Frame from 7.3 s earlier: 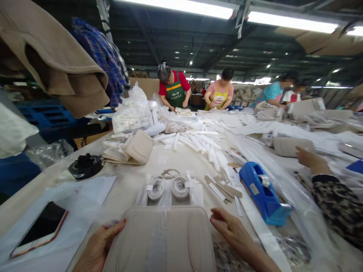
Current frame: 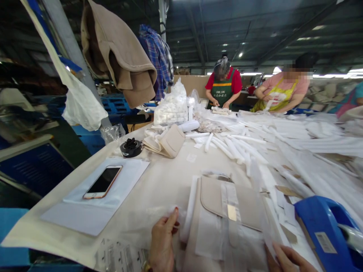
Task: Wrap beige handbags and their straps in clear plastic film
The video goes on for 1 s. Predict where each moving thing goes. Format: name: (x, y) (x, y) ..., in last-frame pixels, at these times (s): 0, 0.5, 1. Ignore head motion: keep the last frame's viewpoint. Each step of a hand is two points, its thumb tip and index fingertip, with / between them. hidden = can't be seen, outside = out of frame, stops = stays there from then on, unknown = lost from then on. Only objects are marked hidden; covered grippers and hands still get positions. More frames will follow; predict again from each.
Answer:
long translucent plastic film strip: (264, 219) (227, 224) (229, 219)
left hand: (179, 208)/(178, 219) (181, 209)/(173, 215) (185, 209)/(185, 218)

